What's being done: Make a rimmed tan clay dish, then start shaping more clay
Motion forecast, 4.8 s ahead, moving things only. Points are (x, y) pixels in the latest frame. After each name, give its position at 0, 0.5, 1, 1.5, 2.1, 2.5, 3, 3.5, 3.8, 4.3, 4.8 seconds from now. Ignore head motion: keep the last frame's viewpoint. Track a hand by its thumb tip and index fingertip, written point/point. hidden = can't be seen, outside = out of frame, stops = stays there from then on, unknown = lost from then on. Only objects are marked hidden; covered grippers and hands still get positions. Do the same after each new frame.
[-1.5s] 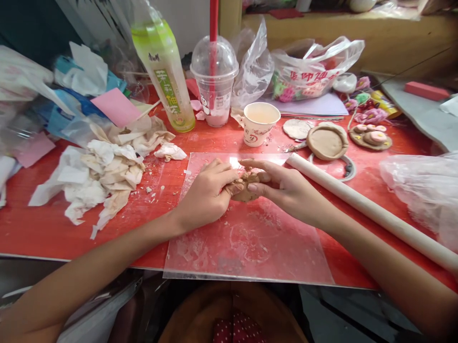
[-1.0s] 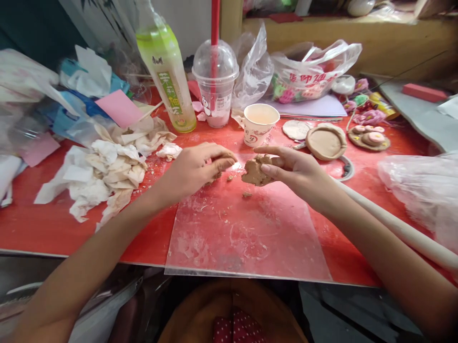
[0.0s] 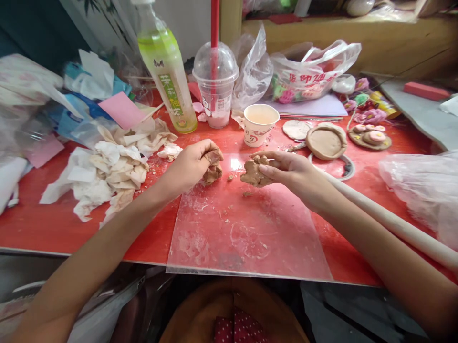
tan clay lump: (213, 158) (215, 152) (216, 165) (215, 163) (222, 161) (241, 172) (249, 169) (249, 172) (247, 173) (249, 172) (247, 176)
flattish tan clay chunk: (255, 171) (256, 169) (255, 171) (255, 170) (264, 160) (270, 155) stops
left hand: (220, 154)/(218, 161) (218, 153)/(224, 149) (216, 166)/(223, 168) (224, 154)/(233, 148) (231, 163)/(241, 154) (245, 175)/(240, 173) (248, 170)/(242, 171) (247, 171)/(251, 162) (250, 178)/(245, 171) (244, 173)/(241, 174) (233, 181)/(250, 180)
right hand: (256, 166)/(249, 162) (258, 163)/(251, 161) (257, 164)/(249, 164) (258, 165)/(250, 165) (270, 154)/(263, 154) (275, 149)/(271, 150) (277, 146)/(272, 146) stops

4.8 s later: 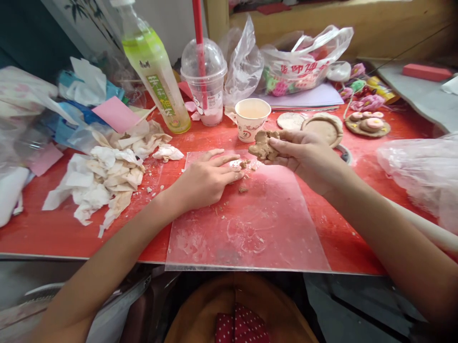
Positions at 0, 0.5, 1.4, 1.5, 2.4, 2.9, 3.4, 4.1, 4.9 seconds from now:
tan clay lump: (242, 172) (240, 176) (242, 177) (242, 179) (217, 145) (212, 161) (209, 163) (212, 155) (213, 161)
flattish tan clay chunk: (263, 147) (263, 147) (269, 146) (267, 146) (270, 153) (258, 165) (253, 164) stops
left hand: (228, 177)/(244, 176) (232, 184)/(235, 177) (245, 182)/(242, 176) (245, 182)/(243, 179) (221, 154)/(225, 136) (222, 155)/(222, 155) (216, 160)/(223, 160) (222, 164)/(227, 147) (216, 156)/(227, 156)
right hand: (269, 140)/(262, 140) (269, 140)/(264, 140) (269, 140)/(264, 140) (268, 140)/(264, 140) (267, 149)/(265, 155) (261, 154)/(259, 151) (260, 153)/(256, 142) (261, 150)/(256, 155) (259, 152)/(255, 160)

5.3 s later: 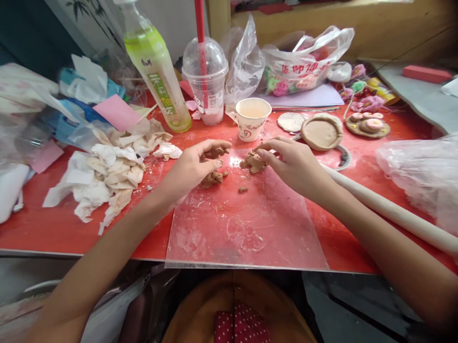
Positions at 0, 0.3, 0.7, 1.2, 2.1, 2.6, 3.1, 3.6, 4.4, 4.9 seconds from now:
tan clay lump: (215, 152) (209, 154) (211, 160) (203, 158) (222, 168) (238, 164) (233, 164) (237, 173) (207, 136) (198, 157)
left hand: (223, 163)/(230, 149) (215, 153)/(221, 145) (213, 157)/(224, 160) (209, 161)/(221, 157) (208, 177)/(226, 174) (233, 177)/(253, 143) (237, 175)/(236, 151) (227, 175)/(236, 169) (212, 144)/(215, 133) (197, 173)/(205, 146)
right hand: (259, 152)/(256, 160) (258, 153)/(256, 162) (258, 153)/(256, 162) (259, 154)/(255, 166) (246, 163)/(241, 173) (237, 169)/(224, 165) (242, 163)/(223, 178) (233, 178)/(225, 194) (275, 129)/(234, 149) (284, 125)/(252, 145)

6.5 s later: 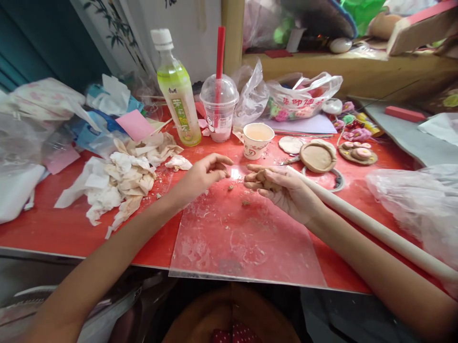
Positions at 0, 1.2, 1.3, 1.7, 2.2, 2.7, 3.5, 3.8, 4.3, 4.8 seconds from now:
tan clay lump: (265, 179) (268, 164) (270, 161) (271, 165) (263, 173) (266, 169) (257, 182) (251, 191) (246, 196) (249, 194)
left hand: (227, 174)/(234, 167) (234, 175)/(236, 181) (230, 171)/(233, 178) (213, 160)/(220, 160) (219, 165)/(225, 150) (231, 171)/(231, 182) (233, 182)/(224, 194) (252, 192)/(252, 175) (243, 201)/(249, 189) (248, 196)/(251, 187)
right hand: (263, 173)/(253, 168) (285, 146)/(270, 146) (289, 143)/(273, 144) (282, 149)/(260, 155) (275, 158)/(253, 160) (281, 153)/(261, 155) (277, 158)/(250, 167) (276, 163)/(243, 176) (265, 183)/(252, 163) (266, 177)/(249, 161)

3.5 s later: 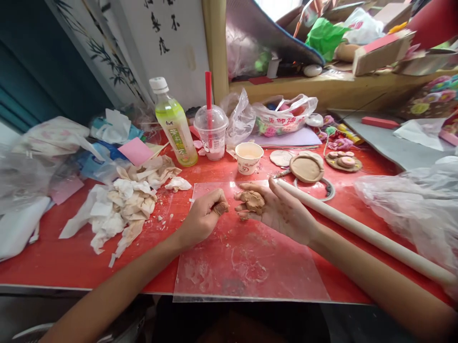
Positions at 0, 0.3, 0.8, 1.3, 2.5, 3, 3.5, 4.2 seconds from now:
tan clay lump: (252, 201) (247, 210) (243, 214) (246, 212) (260, 192) stops
left hand: (230, 202)/(223, 214) (247, 211)/(247, 195) (241, 219)/(246, 206) (245, 214)/(247, 205) (245, 216)/(243, 216) (225, 197)/(236, 192) (227, 196)/(229, 199) (232, 200)/(231, 204)
right hand: (267, 178)/(244, 187) (266, 183)/(238, 197) (258, 202)/(246, 182) (258, 197)/(244, 180) (269, 178)/(257, 184) (269, 179)/(257, 185) (268, 180)/(254, 188) (266, 180)/(254, 188)

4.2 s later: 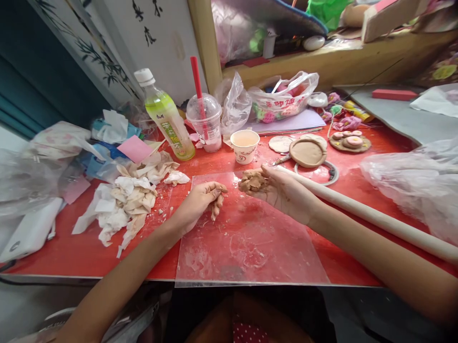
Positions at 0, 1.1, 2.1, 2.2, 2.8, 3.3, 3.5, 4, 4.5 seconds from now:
tan clay lump: (253, 182) (242, 193) (236, 202) (236, 201) (237, 201) (237, 190) (239, 189) (237, 190) (236, 198)
left hand: (226, 190)/(226, 194) (235, 200)/(237, 175) (237, 211)/(238, 177) (236, 211)/(238, 181) (237, 206)/(236, 206) (239, 204)/(237, 198) (236, 199)/(237, 193) (222, 192)/(227, 194) (235, 205)/(237, 192)
right hand: (260, 167)/(247, 175) (253, 172)/(242, 181) (241, 191)/(234, 179) (241, 193)/(236, 176) (242, 193)/(240, 200) (241, 190)/(239, 195) (243, 186)/(241, 195) (241, 188)/(242, 198) (240, 201)/(246, 207)

